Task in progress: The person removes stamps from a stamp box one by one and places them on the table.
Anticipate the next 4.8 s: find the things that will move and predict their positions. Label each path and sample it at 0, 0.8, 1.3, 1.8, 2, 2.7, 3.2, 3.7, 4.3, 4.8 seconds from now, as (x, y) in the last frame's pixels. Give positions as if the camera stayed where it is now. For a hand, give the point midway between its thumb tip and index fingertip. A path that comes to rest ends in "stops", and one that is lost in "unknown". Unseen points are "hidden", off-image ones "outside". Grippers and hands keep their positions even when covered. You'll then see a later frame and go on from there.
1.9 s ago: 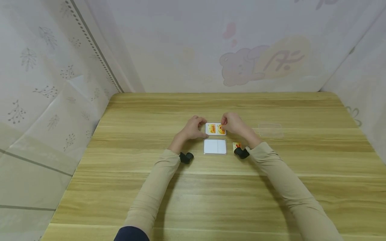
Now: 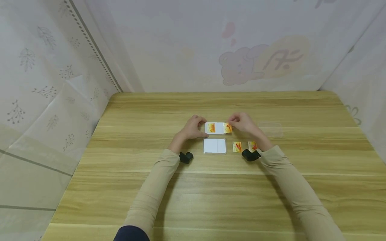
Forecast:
yellow and red stamp: (227, 129) (235, 129) (240, 129) (246, 129) stops
right hand: (225, 123) (233, 124) (238, 124) (244, 124) (247, 125) (249, 125) (247, 125) (247, 126) (243, 124) (236, 122)

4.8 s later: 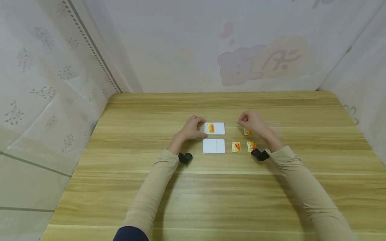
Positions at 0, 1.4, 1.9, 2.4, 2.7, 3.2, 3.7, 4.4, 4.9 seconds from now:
right hand: (235, 122) (212, 121) (207, 121) (207, 124) (207, 125) (208, 126) (208, 125) (209, 123) (214, 122)

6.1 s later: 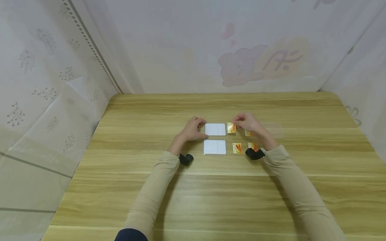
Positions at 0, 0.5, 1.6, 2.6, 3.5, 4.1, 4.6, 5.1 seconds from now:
left hand: (203, 130) (203, 130) (202, 130) (217, 120) (243, 126) (259, 126) (261, 129) (261, 130)
right hand: (229, 123) (234, 125) (235, 126) (250, 122) (267, 126) (274, 130) stops

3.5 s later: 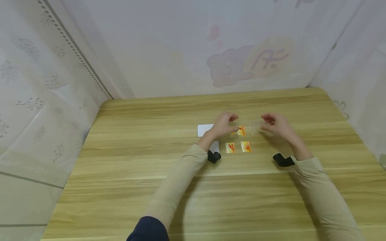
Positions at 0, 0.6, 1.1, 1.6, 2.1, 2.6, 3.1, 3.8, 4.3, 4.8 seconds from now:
clear plastic box lid: (261, 129) (261, 129) (263, 128) (263, 128) (262, 127) (257, 126) (252, 125) (242, 124) (235, 123) (227, 124)
left hand: (234, 123) (250, 123) (252, 126) (253, 126) (253, 125) (249, 123) (243, 123) (233, 122) (226, 122) (217, 123)
right hand: (258, 122) (265, 126) (265, 127) (264, 128) (265, 127) (261, 125) (256, 124) (246, 124) (238, 124) (230, 124)

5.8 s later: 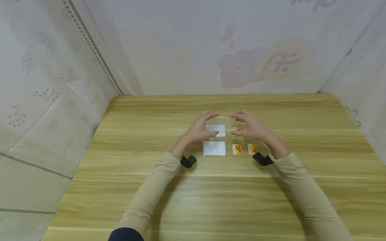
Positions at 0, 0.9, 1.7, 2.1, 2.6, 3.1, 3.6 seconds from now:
clear plastic box lid: (224, 125) (218, 126) (216, 129) stops
left hand: (214, 124) (208, 125) (205, 128) stops
right hand: (227, 125) (221, 126) (217, 129) stops

